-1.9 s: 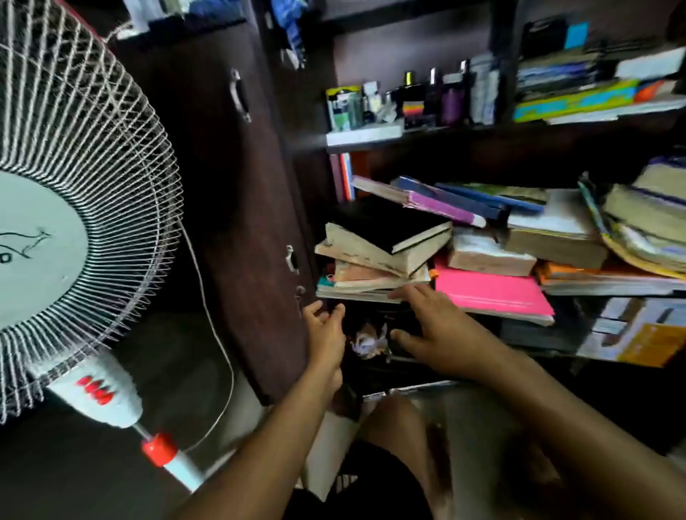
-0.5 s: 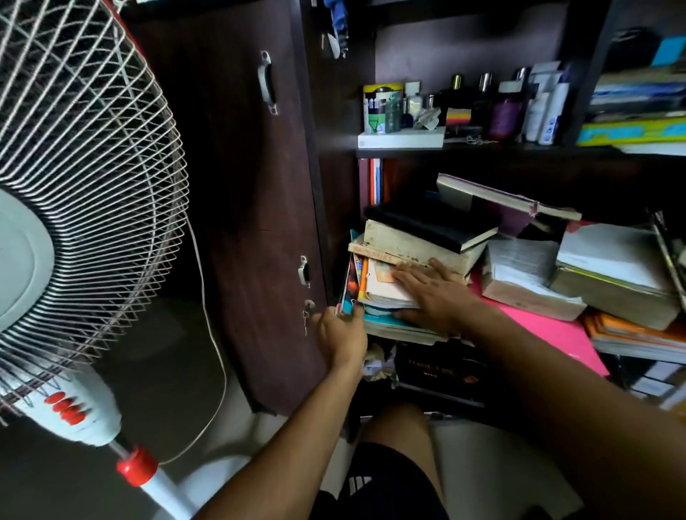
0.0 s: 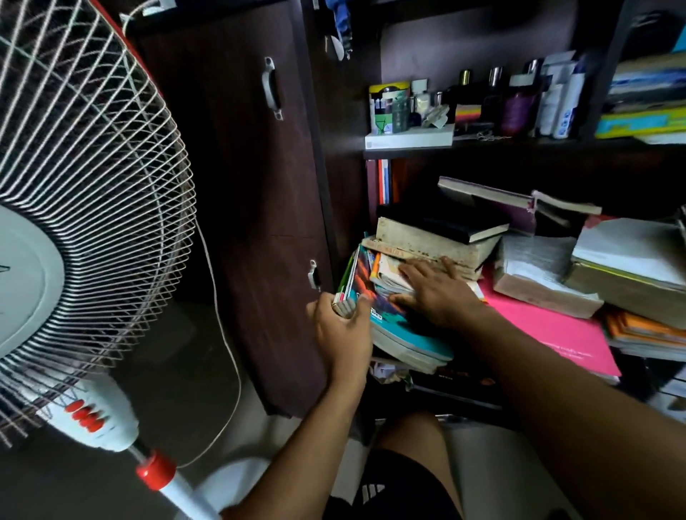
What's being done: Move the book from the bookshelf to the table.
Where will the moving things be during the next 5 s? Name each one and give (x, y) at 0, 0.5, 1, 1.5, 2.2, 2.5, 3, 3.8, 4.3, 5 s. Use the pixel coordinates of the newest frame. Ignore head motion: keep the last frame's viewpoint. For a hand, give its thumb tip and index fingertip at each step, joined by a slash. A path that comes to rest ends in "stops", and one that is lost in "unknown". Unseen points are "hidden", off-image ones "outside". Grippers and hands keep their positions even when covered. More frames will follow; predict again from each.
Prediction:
stack of notebooks with teal mountain cover: (388, 322) (368, 326) (382, 293) (411, 264) hidden hidden hidden hidden hidden hidden
left hand: (362, 298)/(346, 305) (370, 355)/(367, 328) (386, 319)/(379, 298) (360, 316)/(365, 315) outside outside outside outside outside outside
right hand: (391, 292)/(400, 261) (372, 371)/(379, 313) (387, 308)/(385, 273) (430, 228)/(450, 196) unknown

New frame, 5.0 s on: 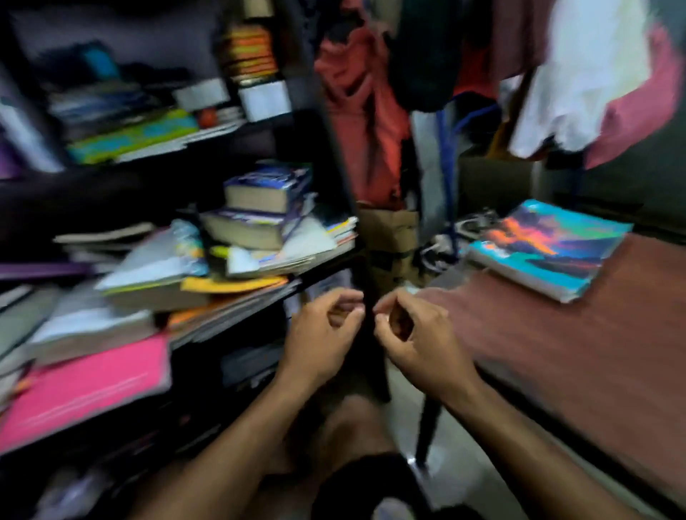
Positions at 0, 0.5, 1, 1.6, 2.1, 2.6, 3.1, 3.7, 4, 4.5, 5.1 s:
pink notebook: (86, 386) (86, 386) (86, 386) (86, 386) (74, 372) (47, 365) (45, 368) outside outside (125, 322) (531, 267)
left hand: (365, 312)/(370, 302) outside outside outside outside outside outside (43, 429)/(29, 414) (48, 430)/(13, 402) outside/(80, 313) (489, 299)/(478, 254)
right hand: (377, 321)/(381, 318) outside (34, 482)/outside (63, 446)/(36, 386) (26, 414)/(14, 377) (32, 383)/(27, 366) (32, 411)/(15, 361) outside outside (122, 402)/(51, 372) (629, 297)/(683, 219)

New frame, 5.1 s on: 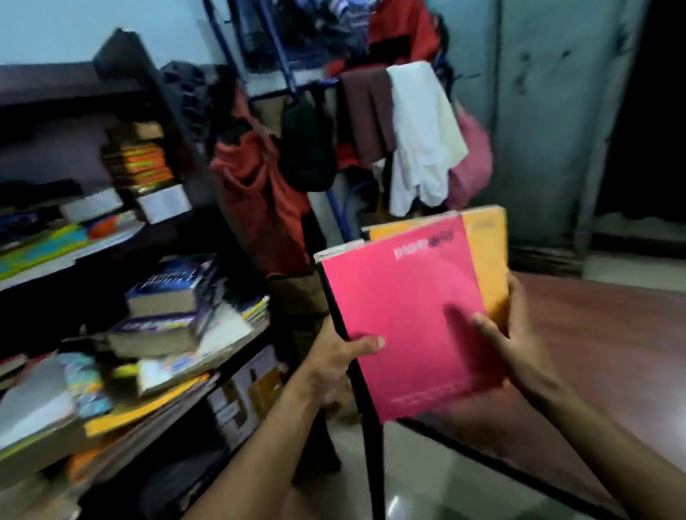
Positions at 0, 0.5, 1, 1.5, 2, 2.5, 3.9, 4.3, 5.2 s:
pink notebook: (413, 316) (454, 318) (469, 352) (570, 309) (580, 311) (577, 307) outside outside (603, 472)
blue notebook: hidden hidden (430, 258) hidden hidden hidden (662, 339) outside outside
yellow notebook: (486, 263) (520, 296) hidden hidden hidden hidden hidden hidden outside
left hand: (388, 349)/(375, 312) (435, 325)/(398, 297) (456, 346)/(416, 291) (554, 323)/(497, 292) (576, 358)/(526, 289) (565, 355)/(539, 291) (559, 347)/(545, 317) outside outside/(524, 432)
right hand: (464, 333)/(486, 270) (475, 342)/(498, 301) (491, 360)/(514, 353) (588, 313)/(592, 314) (594, 319)/(602, 310) (602, 321)/(601, 314) outside outside outside

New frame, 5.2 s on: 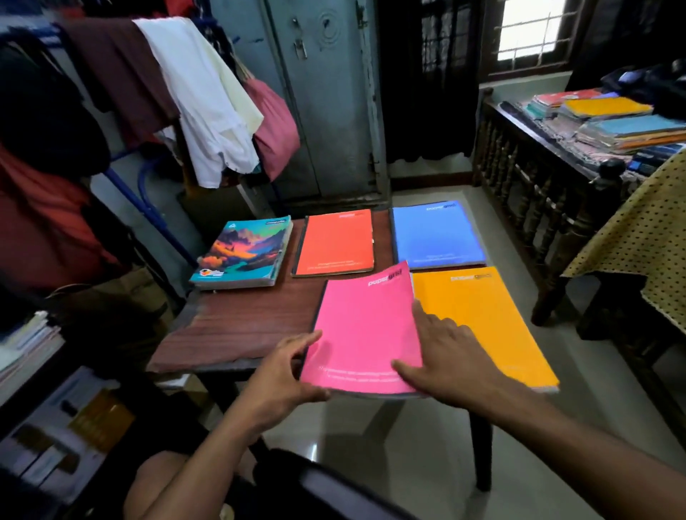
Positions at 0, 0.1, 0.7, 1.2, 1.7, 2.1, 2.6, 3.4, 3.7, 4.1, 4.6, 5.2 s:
pink notebook: (364, 335) (335, 334) (252, 362) (186, 338) (208, 334) (201, 340) (197, 386) stops
tan book with swirl pattern: hidden hidden hidden hidden hidden hidden outside outside outside outside outside (201, 316)
left hand: (331, 403)/(324, 334) (309, 404)/(298, 341) (207, 388)/(200, 361) (151, 365)/(148, 350) (163, 357)/(162, 342) (156, 366)/(161, 345) outside outside outside unknown
right hand: (391, 356)/(414, 295) (365, 356)/(374, 297) (264, 400)/(284, 361) (203, 387)/(227, 347) (271, 333)/(289, 300) (253, 338)/(266, 317) (6, 454)/(8, 425) outside outside outside outside (228, 324)/(224, 307)

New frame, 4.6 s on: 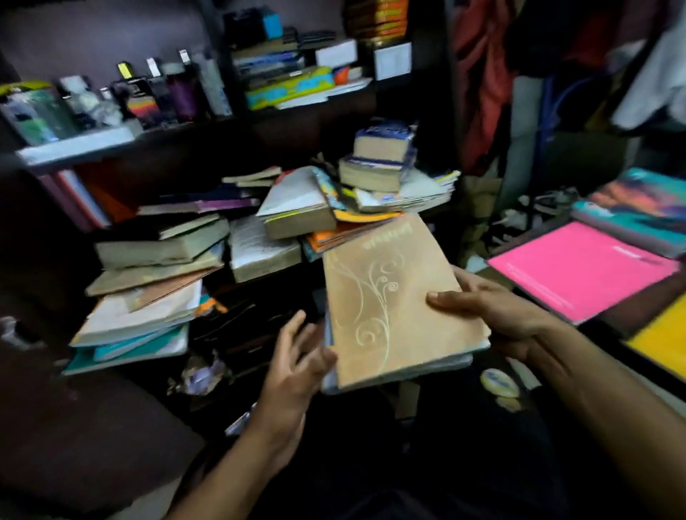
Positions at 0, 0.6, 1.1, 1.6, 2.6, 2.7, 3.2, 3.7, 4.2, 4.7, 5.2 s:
tan book with swirl pattern: (399, 302) (588, 246) (599, 270) (681, 302) outside stops
lime green book: hidden (607, 283) (611, 295) (624, 235) stops
stack of books with Mathematics textbook: (139, 308) (139, 308) (139, 308) (139, 308) (139, 308) (139, 308) (139, 308) (172, 307) (193, 316) (196, 316) (211, 317)
left hand: (340, 351)/(314, 309) (551, 245)/(554, 213) (581, 264)/(555, 251) (643, 289)/(634, 275) (588, 291)/(594, 267) (551, 254)/(541, 241) (217, 307)/(208, 292) (91, 320)/(98, 333) (133, 338)/(156, 343) (129, 330)/(154, 331) (167, 342)/(165, 339)
right hand: (424, 308)/(413, 279) (628, 264)/(629, 248) (634, 293)/(646, 281) outside (586, 292)/(596, 257) (533, 269)/(538, 237) (259, 310)/(258, 279) (168, 301)/(193, 295) (207, 312)/(220, 302) (221, 270)/(194, 249) (198, 275)/(188, 269)

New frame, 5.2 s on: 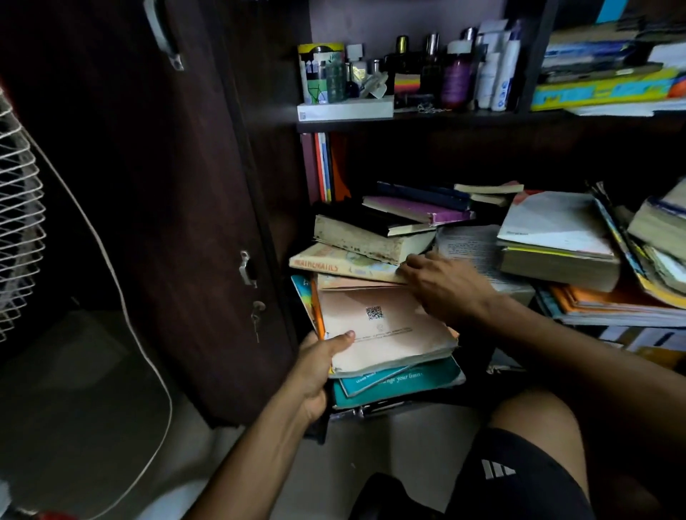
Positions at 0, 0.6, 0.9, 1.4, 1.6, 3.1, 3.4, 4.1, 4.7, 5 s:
stack of books with Mathematics textbook: (375, 316) (348, 307) (350, 309) (360, 318) (353, 317) outside outside outside outside outside
left hand: (357, 340)/(351, 333) (365, 341)/(369, 337) (377, 352)/(367, 349) (343, 376)/(358, 369) (346, 384)/(351, 376) outside outside outside outside outside
right hand: (410, 282)/(399, 270) (374, 334)/(378, 316) (381, 360)/(381, 331) (334, 338)/(329, 303) (272, 343)/(302, 325) unknown

